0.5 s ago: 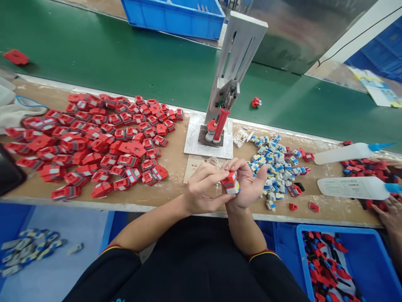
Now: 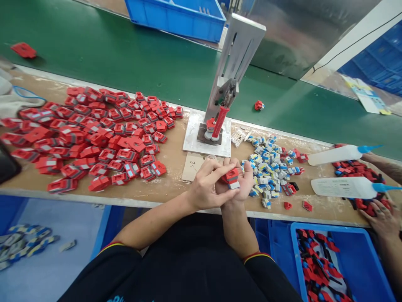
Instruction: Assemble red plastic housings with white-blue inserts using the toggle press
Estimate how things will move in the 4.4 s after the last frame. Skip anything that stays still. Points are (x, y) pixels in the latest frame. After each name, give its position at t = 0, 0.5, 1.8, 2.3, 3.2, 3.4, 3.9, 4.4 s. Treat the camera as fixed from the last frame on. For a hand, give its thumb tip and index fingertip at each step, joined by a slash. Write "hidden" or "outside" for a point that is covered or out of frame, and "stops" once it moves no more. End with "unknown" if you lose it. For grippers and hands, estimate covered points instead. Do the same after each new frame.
red housing with white-blue insert: (232, 178) (198, 135) (198, 126) (192, 125) (214, 126) stops
red housing with white-blue insert: (210, 124) (210, 124) (250, 120) (243, 114) hidden hidden (257, 113) (257, 113)
red press lever handle: (219, 122) (220, 121) (257, 29) (257, 29) (256, 80) (239, 118) (227, 128) (225, 125)
left hand: (238, 188)/(239, 168) (199, 146)/(202, 140) (198, 138)/(201, 126) (193, 127)/(188, 122) (213, 132)/(211, 121) (214, 133)/(211, 122) (213, 132)/(211, 122) (214, 132)/(215, 122)
right hand: (251, 159)/(231, 171) (217, 142)/(214, 144) (243, 121)/(245, 117) (250, 102)/(252, 96) (234, 79)/(234, 52) (227, 115)/(223, 101) (227, 135)/(215, 129) (215, 132)/(218, 129)

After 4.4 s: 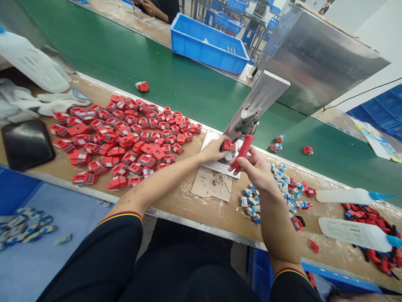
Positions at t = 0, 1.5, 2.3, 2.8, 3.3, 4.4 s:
red plastic housing: (177, 148) hidden hidden (194, 151) (214, 156) (224, 176)
thin wooden swab stick: hidden hidden hidden (220, 177) (221, 175) (231, 174)
left hand: (227, 152)/(230, 144) (191, 145)/(196, 138) (178, 153)/(181, 151) (191, 154)/(186, 144) (209, 161)/(208, 151) (224, 184)/(225, 174)
right hand: (236, 156)/(235, 153) (249, 168)/(250, 165) (221, 178)/(218, 179) (223, 176)/(222, 179) (223, 176)/(221, 178) (237, 174)/(237, 177)

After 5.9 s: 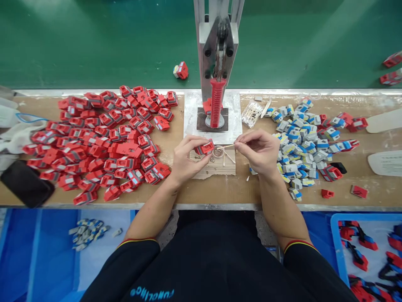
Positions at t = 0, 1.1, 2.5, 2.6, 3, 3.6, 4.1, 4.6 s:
red plastic housing: (205, 148) (206, 151) (200, 140) (202, 140) (204, 144) (205, 146) (208, 147) (206, 144)
white-blue insert: hidden hidden (271, 125) (258, 126) (247, 143) (246, 147) (220, 149) (213, 153)
left hand: (211, 152)/(209, 143) (211, 154)/(212, 145) (206, 150)/(203, 134) (207, 151)/(204, 135) (211, 154)/(210, 138) (212, 154)/(211, 139) (211, 152)/(211, 139) (221, 167)/(212, 140)
right hand: (231, 143)/(236, 145) (225, 145)/(231, 147) (280, 126)/(272, 118) (266, 128)/(259, 119) (249, 148)/(243, 137) (245, 155)/(247, 141) (219, 156)/(223, 139) (216, 159)/(221, 140)

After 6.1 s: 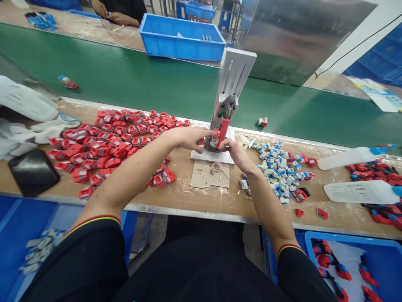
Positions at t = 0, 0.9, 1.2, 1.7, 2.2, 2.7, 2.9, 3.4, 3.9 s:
red housing with white-blue insert: hidden (220, 133) (234, 133) (260, 132) (241, 121) (292, 132) stops
red press lever handle: (223, 133) (253, 49) stops
red plastic housing: hidden hidden (200, 138) (184, 134) (151, 180) (178, 155) (183, 142) (213, 131) (218, 133)
white-blue insert: hidden hidden hidden (182, 143) (150, 191) (183, 163) (186, 147) hidden hidden
left hand: (200, 152)/(217, 135) (201, 151)/(217, 137) (202, 149)/(211, 129) (184, 141)/(179, 130) (148, 192)/(144, 181) (183, 163)/(177, 151) (192, 151)/(185, 139) (215, 141)/(211, 127) (217, 142)/(217, 129)
right hand: (237, 145)/(219, 153) (223, 141)/(223, 130) (232, 137)/(232, 131) (260, 130)/(259, 129) (243, 123)/(240, 114) (218, 150)/(212, 141) (217, 150)/(216, 139) (217, 152)/(219, 135) (235, 131)/(236, 121)

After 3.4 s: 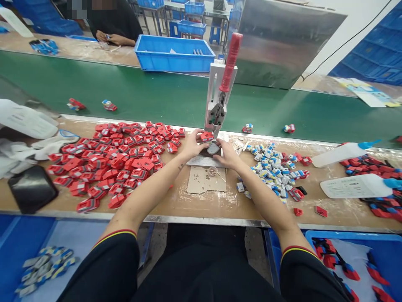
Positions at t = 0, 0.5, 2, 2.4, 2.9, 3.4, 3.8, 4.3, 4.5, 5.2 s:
red press lever handle: (231, 63) (231, 63) (231, 63) (214, 140) (214, 137) stops
red plastic housing: (171, 148) (171, 148) (171, 148) (171, 148) (172, 148) (173, 148) (183, 148) (200, 163) (206, 167) (201, 169)
thin wooden swab stick: hidden hidden hidden hidden hidden hidden (210, 170) (225, 162) (219, 164) (221, 165)
left hand: (208, 146)/(205, 134) (211, 147)/(210, 135) (211, 147)/(212, 135) (212, 146)/(212, 136) (190, 146)/(196, 133) (174, 151)/(174, 147) (179, 146)/(185, 145) (207, 168)/(201, 159) (212, 173)/(208, 163) (209, 168)/(201, 169)
right hand: (212, 157)/(212, 140) (226, 136)/(227, 126) (216, 152)/(218, 136) (206, 148)/(209, 147) (237, 141)/(235, 138) (217, 175)/(216, 171) (212, 171)/(210, 174) (228, 159)/(234, 161) stops

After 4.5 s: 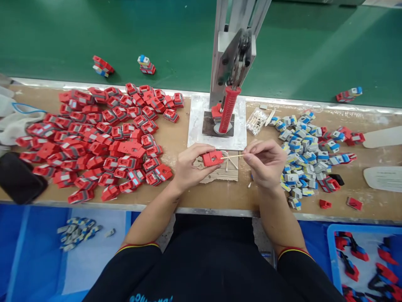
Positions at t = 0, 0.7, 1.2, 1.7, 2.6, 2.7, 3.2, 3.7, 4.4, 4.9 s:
red plastic housing: (213, 159) (206, 161) (207, 166) (208, 166) (202, 162) (201, 161) (201, 161) (203, 160) (205, 164) (205, 163)
thin wooden swab stick: (233, 156) (237, 158) (218, 162) (214, 162) (232, 158) (228, 155) (223, 155) (232, 155) (217, 166) (218, 165)
left hand: (222, 165)/(216, 151) (217, 158)/(206, 157) (209, 139)/(212, 157) (209, 137)/(212, 156) (203, 139)/(207, 154) (201, 137)/(205, 152) (203, 138)/(205, 152) (202, 139)/(208, 153) (205, 142)/(212, 157) (205, 141)/(211, 157)
right hand: (243, 154)/(250, 156) (248, 155)/(255, 154) (225, 161)/(233, 162) (219, 161)/(226, 162) (235, 156)/(240, 161) (233, 154)/(235, 159) (229, 155)/(228, 159) (237, 153)/(242, 158) (221, 165)/(231, 167) (222, 165)/(230, 167)

